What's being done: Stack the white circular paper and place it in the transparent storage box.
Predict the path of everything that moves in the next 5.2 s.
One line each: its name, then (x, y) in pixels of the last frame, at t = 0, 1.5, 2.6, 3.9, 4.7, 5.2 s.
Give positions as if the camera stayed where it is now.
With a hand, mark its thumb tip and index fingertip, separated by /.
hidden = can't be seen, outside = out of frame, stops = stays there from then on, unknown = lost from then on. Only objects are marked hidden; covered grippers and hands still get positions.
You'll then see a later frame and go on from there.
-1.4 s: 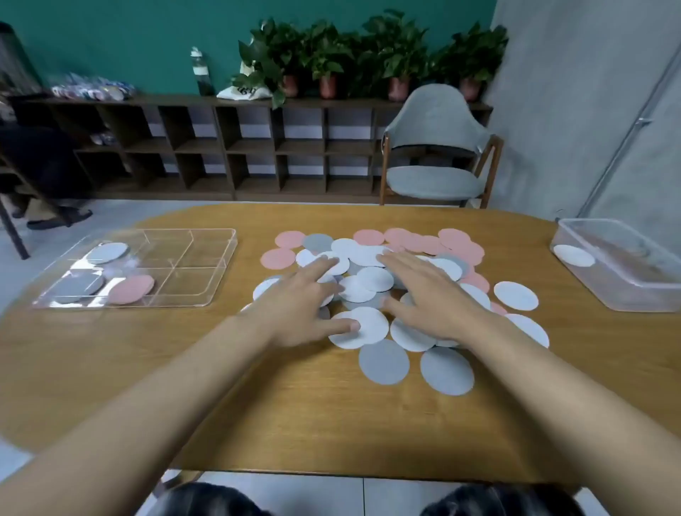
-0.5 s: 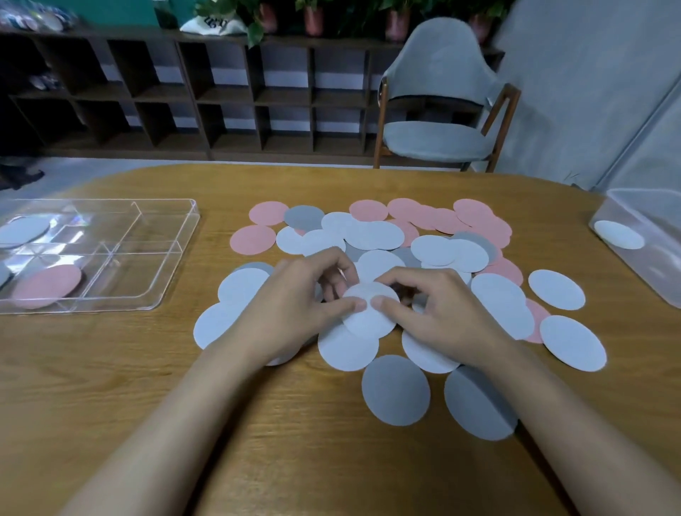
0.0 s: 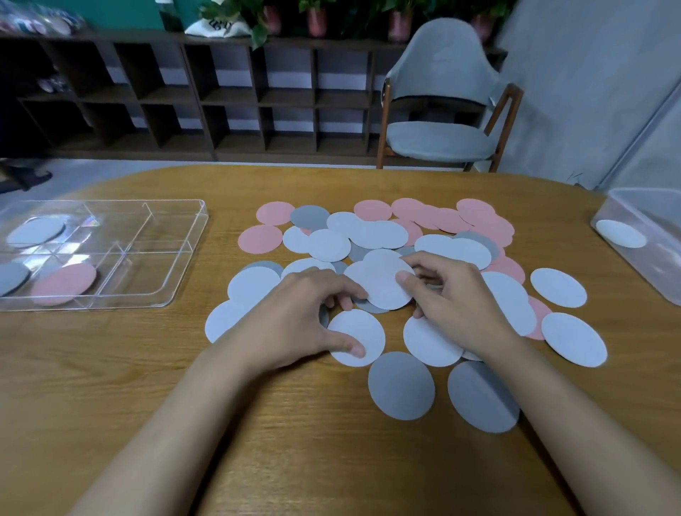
stack of white paper circles: (387, 283) (370, 266) (354, 279) (375, 268) (373, 270) (379, 271)
white paper circle: (355, 337) (323, 286) hidden hidden hidden hidden
white paper circle: hidden hidden hidden hidden (325, 283) (350, 278)
left hand: (366, 352)/(369, 296) (339, 311)/(331, 260) (330, 274)/(332, 265) (327, 267)/(327, 268) (341, 298)/(322, 271) (358, 307)/(348, 251)
right hand: (404, 272)/(395, 273) (389, 262)/(373, 241) (373, 276)/(359, 240) (391, 264)/(373, 240) (395, 263)/(382, 236) (398, 262)/(379, 237)

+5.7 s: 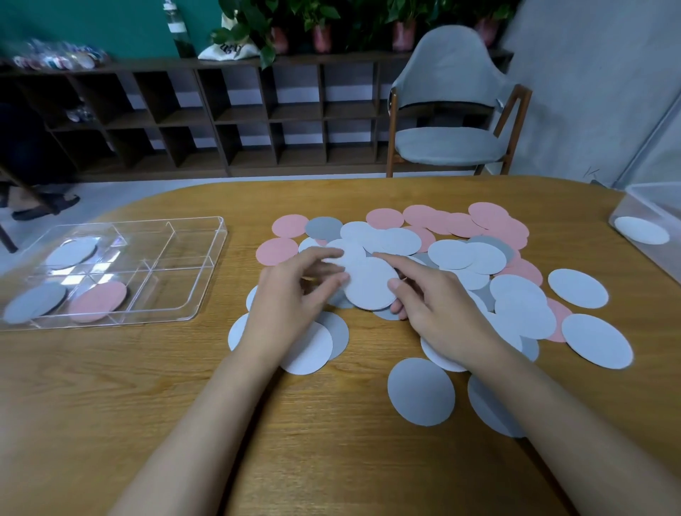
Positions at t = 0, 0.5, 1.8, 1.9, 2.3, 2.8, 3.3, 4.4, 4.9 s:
stack of white paper circles: (370, 283) (364, 294) (358, 292) (359, 292) (364, 291) (364, 290) (341, 300) (353, 300) (363, 291)
white paper circle: hidden hidden (272, 297) (273, 298) (285, 300) (319, 296) hidden hidden hidden
white paper circle: hidden hidden (265, 344) (265, 344) (265, 344) (265, 344) hidden (270, 331) hidden
left hand: (345, 280)/(342, 260) (329, 322)/(330, 304) (299, 303)/(282, 284) (296, 310)/(276, 290) (300, 307)/(289, 299) (297, 281)/(302, 284) (330, 294)/(319, 289) (280, 313)/(281, 306) (356, 291)/(350, 268)
right hand: (395, 278)/(374, 250) (384, 289)/(364, 260) (377, 288)/(361, 259) (378, 287)/(363, 259) (385, 287)/(369, 258) (382, 284)/(366, 255) (358, 291)/(347, 261) (373, 291)/(358, 260) (393, 277)/(366, 251)

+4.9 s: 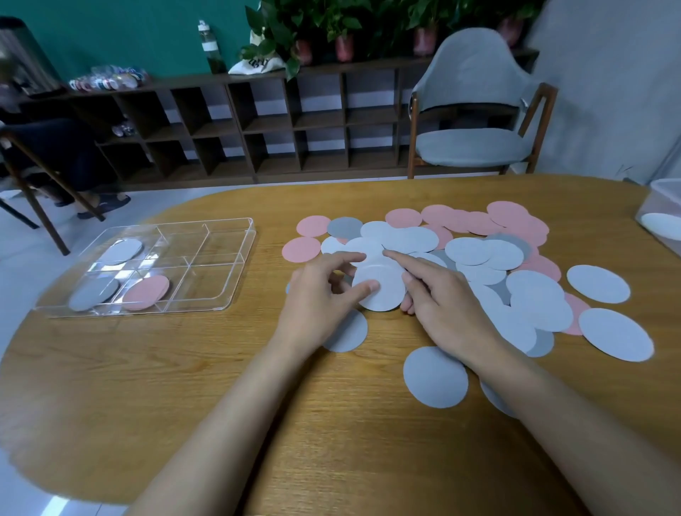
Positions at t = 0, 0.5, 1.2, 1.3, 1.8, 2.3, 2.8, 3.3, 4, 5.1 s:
stack of white paper circles: (380, 284) (385, 282) (451, 255) (454, 255) (451, 255) (441, 259) (423, 270) (456, 253) (438, 259) (428, 266)
white paper circle: hidden hidden hidden hidden (418, 262) (416, 267) (414, 272) (412, 277) (417, 271) hidden
white paper circle: (363, 248) (363, 248) (363, 248) (363, 248) (363, 248) (363, 248) (363, 248) (363, 248) hidden (375, 259)
left hand: (374, 284)/(368, 263) (376, 279)/(377, 273) (415, 286)/(399, 258) (412, 284)/(400, 258) (400, 277)/(390, 285) (386, 264)/(397, 249) (403, 264)/(403, 247) (420, 290)/(413, 260) (400, 269)/(402, 256) (382, 262)/(373, 261)
right hand: (409, 271)/(383, 246) (398, 279)/(386, 253) (466, 253)/(461, 233) (469, 253)/(464, 233) (467, 252)/(461, 230) (451, 259)/(441, 225) (435, 270)/(429, 235) (472, 252)/(464, 229) (452, 258)/(438, 228) (442, 266)/(435, 245)

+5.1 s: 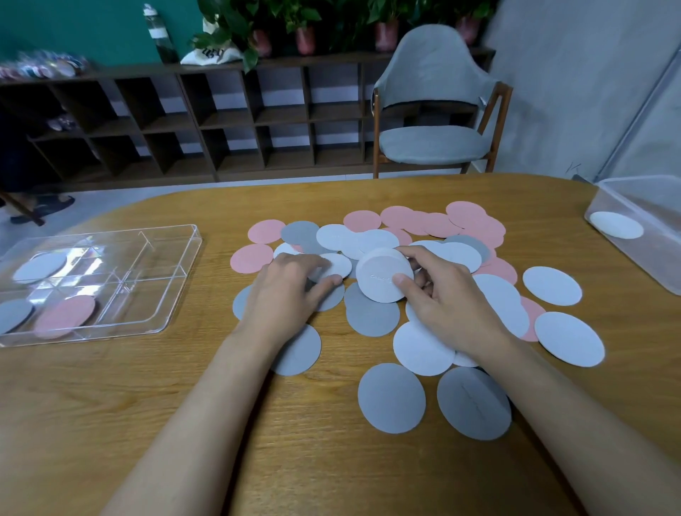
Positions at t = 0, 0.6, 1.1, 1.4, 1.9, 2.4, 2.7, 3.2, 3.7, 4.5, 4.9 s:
stack of white paper circles: (384, 275) (388, 272) (388, 273) (391, 272) (371, 277) (378, 275) (381, 274) (380, 274) (381, 275) (371, 277) (369, 273)
white paper circle: (332, 266) (338, 268) (343, 275) (353, 278) hidden hidden hidden hidden hidden hidden hidden
white paper circle: (285, 251) (285, 251) (285, 251) (285, 251) (285, 251) (296, 260) (294, 263) (297, 271) (301, 288) hidden hidden
left hand: (337, 271)/(329, 269) (323, 267)/(331, 259) (329, 270)/(339, 263) (338, 273)/(344, 265) (353, 273)/(350, 250) (306, 266)/(299, 251) (310, 272)/(286, 257) (316, 284)/(299, 262) (305, 280)/(304, 255) (356, 281)/(352, 254) (356, 280)/(360, 258)
right hand: (399, 274)/(391, 252) (403, 271)/(396, 245) (404, 268)/(397, 237) (404, 269)/(395, 238) (399, 273)/(383, 239) (397, 271)/(390, 237) (400, 270)/(392, 239) (400, 271)/(391, 239) (399, 269)/(390, 238) (402, 268)/(381, 236) (380, 280)/(384, 236)

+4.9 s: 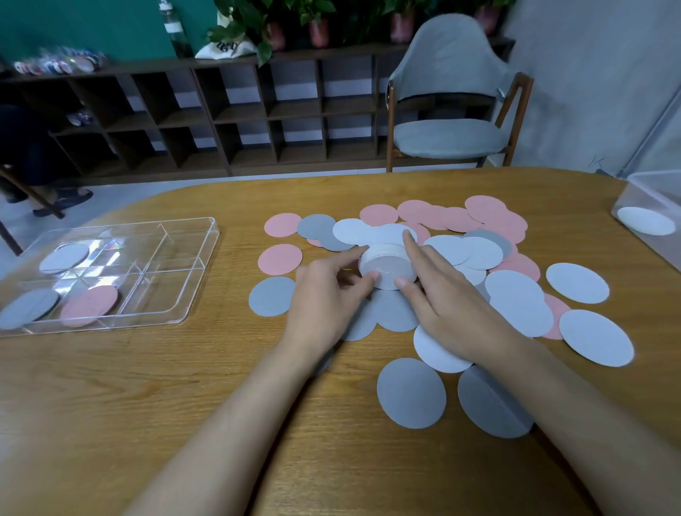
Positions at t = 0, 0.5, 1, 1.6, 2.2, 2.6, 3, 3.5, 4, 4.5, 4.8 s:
stack of white paper circles: (387, 267) (392, 270) (429, 255) (422, 261) (393, 273) (394, 273) (374, 276) (230, 272) (79, 244) (46, 235) (56, 245)
white paper circle: (442, 348) (442, 348) (449, 348) (404, 281) hidden hidden hidden hidden hidden hidden hidden
left hand: (375, 273)/(378, 252) (377, 271)/(374, 244) (456, 376)/(441, 313) (395, 278)/(387, 265) (383, 272)/(380, 256) (372, 273)/(371, 244) (359, 283)/(359, 263) (200, 267)/(195, 256) (42, 240)/(41, 235) (11, 229)/(15, 231) (27, 239)/(28, 242)
right hand: (399, 274)/(403, 230) (409, 267)/(398, 240) (447, 250)/(435, 230) (436, 261)/(424, 241) (413, 273)/(405, 236) (409, 276)/(401, 239) (396, 278)/(386, 256) (248, 269)/(245, 250) (92, 237)/(93, 223) (50, 228)/(68, 221) (63, 237)/(78, 236)

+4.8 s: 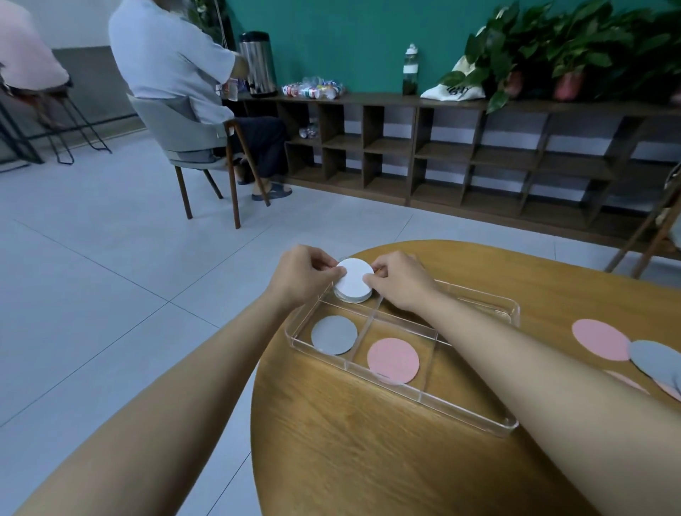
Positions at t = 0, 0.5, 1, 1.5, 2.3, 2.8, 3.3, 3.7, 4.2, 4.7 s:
left hand: (341, 268)/(336, 268) (359, 267)/(356, 264) (612, 380)/(595, 334) outside outside outside outside outside outside outside
right hand: (367, 274)/(371, 273) (389, 267)/(392, 253) (665, 378)/(652, 334) outside outside outside outside outside outside outside

